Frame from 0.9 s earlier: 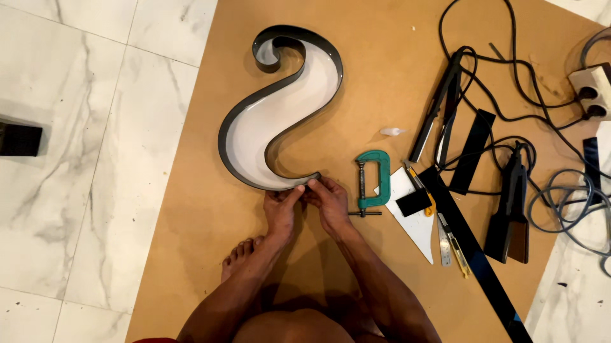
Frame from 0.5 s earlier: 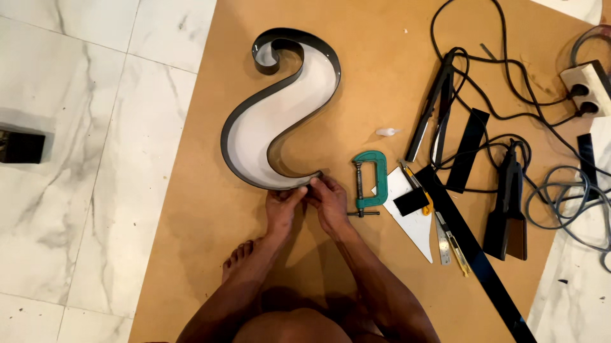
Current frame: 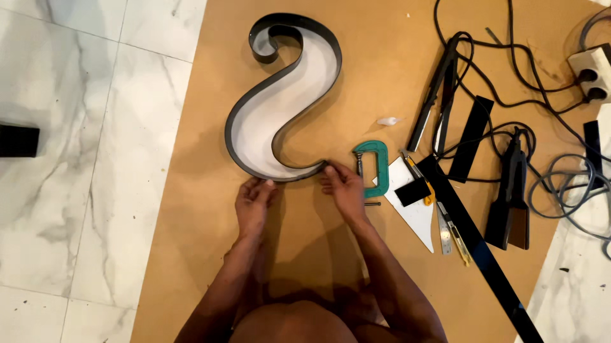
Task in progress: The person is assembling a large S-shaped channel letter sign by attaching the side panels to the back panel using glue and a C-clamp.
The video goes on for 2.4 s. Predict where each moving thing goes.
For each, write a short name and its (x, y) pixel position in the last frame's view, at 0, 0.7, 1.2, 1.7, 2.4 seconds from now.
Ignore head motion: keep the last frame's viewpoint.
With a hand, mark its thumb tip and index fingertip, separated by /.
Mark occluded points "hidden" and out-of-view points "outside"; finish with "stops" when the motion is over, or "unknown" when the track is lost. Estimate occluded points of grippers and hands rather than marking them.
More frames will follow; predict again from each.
black and white S-shaped channel letter: (283, 98) (281, 98) (282, 97) (284, 97) (298, 88)
left hand: (270, 181)/(258, 179) (260, 174)/(235, 164) (260, 173)/(236, 163) (260, 171)/(236, 162) (277, 161)/(252, 146)
right hand: (328, 168)/(330, 160) (317, 176)/(310, 162) (317, 175)/(310, 163) (308, 178)/(305, 164) (317, 174)/(308, 161)

